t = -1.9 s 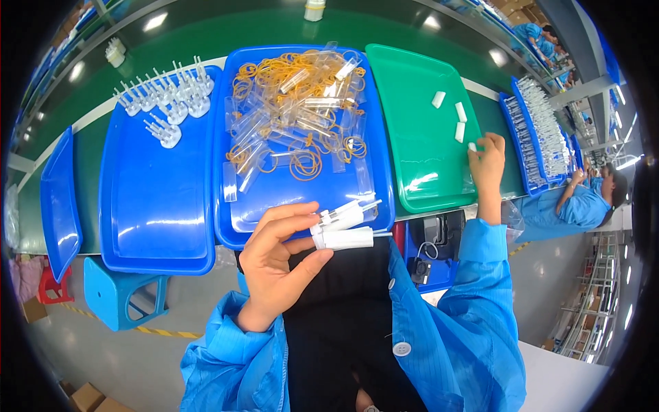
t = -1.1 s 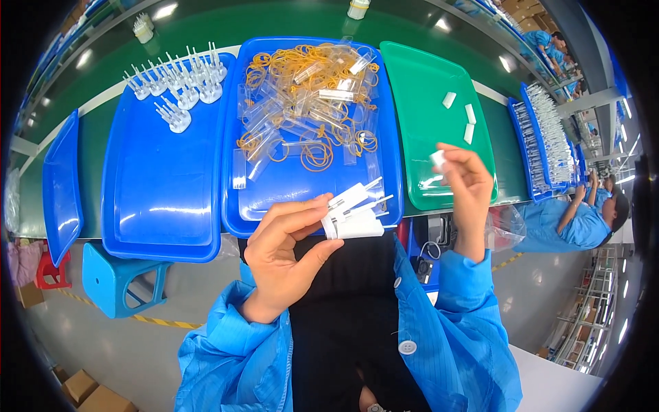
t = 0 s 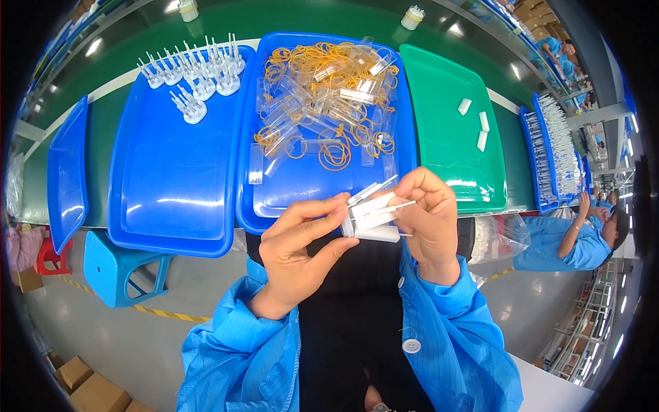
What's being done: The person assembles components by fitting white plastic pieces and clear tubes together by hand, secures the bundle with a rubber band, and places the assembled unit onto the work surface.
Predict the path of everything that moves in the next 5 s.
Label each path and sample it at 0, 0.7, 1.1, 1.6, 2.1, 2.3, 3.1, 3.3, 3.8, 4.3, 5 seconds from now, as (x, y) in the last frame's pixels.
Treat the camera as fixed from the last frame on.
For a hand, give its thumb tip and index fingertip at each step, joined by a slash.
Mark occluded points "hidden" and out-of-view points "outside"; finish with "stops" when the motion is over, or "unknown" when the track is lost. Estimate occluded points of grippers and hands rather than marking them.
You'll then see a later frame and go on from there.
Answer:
white pronged holder assembly: (369, 216) (368, 209) (366, 206) (358, 207) (346, 203) (345, 200) (356, 204) (364, 198) (374, 210) (336, 210) (334, 221)
small white plastic piece: (482, 141) (483, 141) (459, 146) (394, 197) (381, 194) (377, 193) hidden hidden hidden hidden hidden
clear plastic tube: hidden hidden hidden hidden hidden hidden hidden hidden hidden (372, 112) (385, 209)
left hand: (354, 241)/(345, 209) (347, 237)/(341, 206) (352, 235)/(344, 200) (345, 235)/(336, 195) (334, 230)/(321, 191) (332, 229)/(318, 191) (339, 224)/(329, 181) (339, 213)/(339, 180) (370, 235)/(362, 196) (336, 234)/(321, 196) (341, 240)/(329, 204)
right hand: (397, 206)/(401, 193) (478, 143)/(486, 134) (462, 151)/(464, 142) (406, 188)/(409, 180) (393, 184)/(399, 180) (390, 184)/(393, 179) (426, 184)/(422, 130) (432, 199)/(404, 134) (390, 165)/(393, 159) (379, 127)/(387, 103) (380, 220)/(389, 194)

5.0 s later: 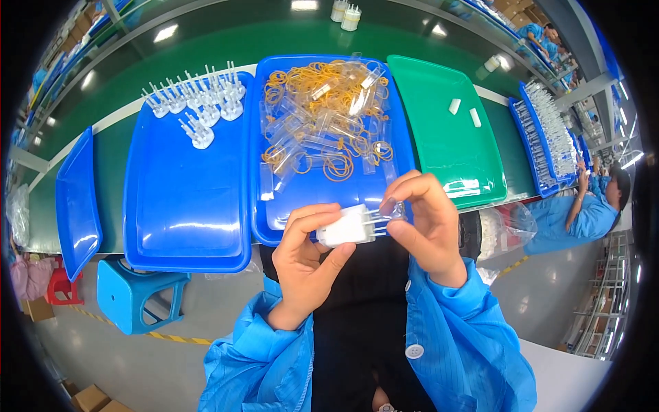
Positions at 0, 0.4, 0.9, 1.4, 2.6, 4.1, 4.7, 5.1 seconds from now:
white pronged holder assembly: (346, 227) (345, 224) (345, 219) (338, 219) (335, 223) (336, 225) (358, 212) (361, 210)
clear plastic tube: (391, 210) (398, 210) (406, 201) (383, 231) (380, 217) (371, 218) (378, 198) (377, 193)
left hand: (354, 244)/(340, 212) (355, 240)/(347, 221) (354, 236)/(347, 219) (344, 232)/(333, 212) (349, 239)/(339, 222) (346, 237)/(342, 225) (356, 234)/(338, 206) (361, 233)/(335, 214)
right hand: (388, 220)/(393, 196) (395, 228)/(398, 201) (403, 214)/(398, 190) (389, 238)/(382, 211) (387, 225)/(392, 200) (379, 230)/(390, 207) (352, 236)/(407, 170) (348, 234)/(396, 177)

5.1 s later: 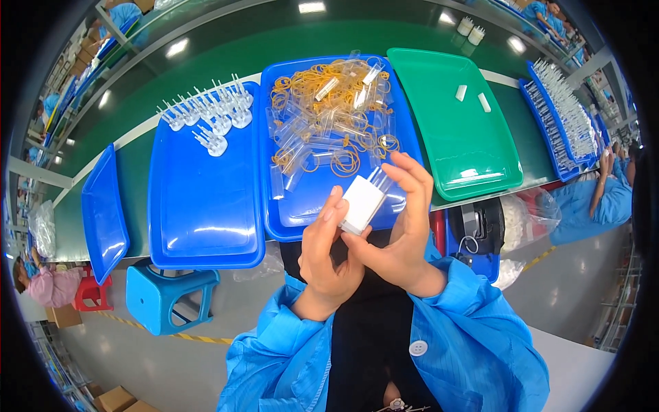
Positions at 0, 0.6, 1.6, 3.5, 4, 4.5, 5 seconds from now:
white pronged holder assembly: (361, 203) (331, 205) (369, 198) (397, 200) (389, 183) (373, 177) (374, 191)
clear plastic tube: hidden (380, 122) (422, 198) (418, 194) (402, 159) hidden hidden
left hand: (366, 226)/(333, 208) (332, 231)/(316, 209) (376, 217)/(370, 195) (405, 217)/(406, 196) (397, 202)/(375, 173) (381, 198)/(352, 169) (376, 212)/(361, 195)
right hand: (352, 227)/(392, 167) (376, 136)/(376, 115) (414, 218)/(416, 187) (440, 187)/(444, 161) (376, 216)/(427, 138) (388, 189)/(416, 143) (426, 168)/(429, 141)

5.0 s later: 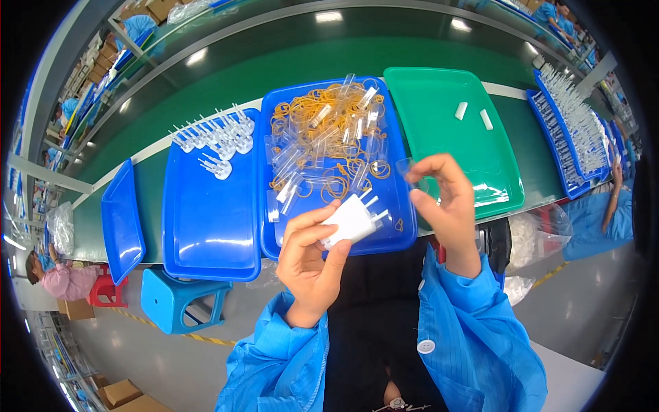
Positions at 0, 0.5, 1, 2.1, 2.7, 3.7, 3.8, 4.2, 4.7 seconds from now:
white pronged holder assembly: (350, 221) (355, 220) (346, 221) (351, 220) (360, 215) (304, 206) (308, 208) (354, 227) (357, 226)
clear plastic tube: (407, 170) (393, 212) (405, 206) (397, 214) (377, 214) hidden hidden hidden hidden
clear plastic tube: hidden hidden hidden hidden hidden (340, 233) (345, 240) (385, 207) (390, 223)
left hand: (352, 241)/(337, 226) (364, 239)/(362, 224) (358, 238)/(348, 221) (365, 235)/(356, 217) (371, 236)/(363, 209) (315, 222)/(289, 202) (314, 226)/(292, 208) (355, 244)/(339, 229) (367, 242)/(361, 223)
right hand: (409, 196)/(411, 170) (397, 234)/(395, 202) (422, 201)/(411, 189) (408, 220)/(412, 198) (399, 205)/(406, 179) (352, 238)/(351, 220) (351, 243)/(347, 229) (398, 200)/(381, 183) (402, 234)/(383, 208)

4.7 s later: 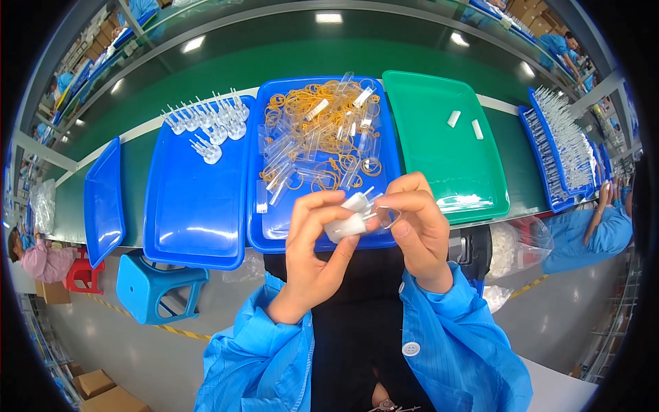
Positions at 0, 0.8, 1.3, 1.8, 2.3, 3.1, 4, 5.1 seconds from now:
white pronged holder assembly: (348, 218) (342, 213) (341, 211) (344, 213) (338, 215) (350, 220) (320, 211) (319, 208)
clear plastic tube: (385, 214) (399, 202) (389, 208) (384, 207) (379, 208) (378, 207) (332, 192) hidden
left hand: (356, 235)/(352, 216) (351, 225)/(344, 205) (351, 222)/(342, 200) (350, 225)/(347, 207) (346, 227)/(347, 213) (345, 240)/(351, 218) (325, 231)/(303, 210) (325, 227)/(311, 211)
right hand: (396, 227)/(377, 200) (413, 202)/(417, 180) (399, 212)/(404, 190) (396, 211)/(402, 188) (388, 214)/(393, 192) (337, 249)/(396, 179) (326, 224)/(349, 176) (352, 206)/(356, 186)

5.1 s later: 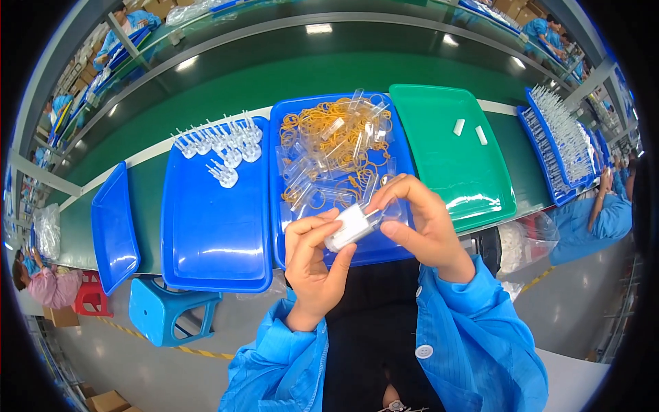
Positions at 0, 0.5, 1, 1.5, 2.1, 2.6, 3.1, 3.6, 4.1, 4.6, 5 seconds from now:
white pronged holder assembly: (349, 228) (359, 225) (354, 225) (352, 224) (354, 223) (355, 224) (364, 213) (357, 210) (333, 207) (314, 211) (322, 215)
clear plastic tube: (390, 212) (401, 221) (414, 211) (409, 203) (394, 215) (392, 214) (384, 192) (365, 192) hidden hidden hidden
left hand: (355, 245)/(342, 231) (362, 237)/(350, 218) (366, 239)/(353, 221) (366, 234)/(354, 220) (367, 232)/(355, 220) (369, 234)/(364, 218) (368, 227)/(359, 208) (367, 225)/(341, 206) (316, 218)/(312, 194) (279, 218)/(305, 198) (286, 221)/(311, 199)
right hand: (382, 224)/(385, 205) (388, 229)/(390, 213) (412, 218)/(411, 192) (413, 205)/(413, 189) (400, 214)/(401, 198) (399, 215)/(402, 199) (355, 238)/(399, 176) (353, 234)/(375, 188) (394, 197)/(396, 192) (350, 210)/(349, 204) (398, 161)/(393, 156)

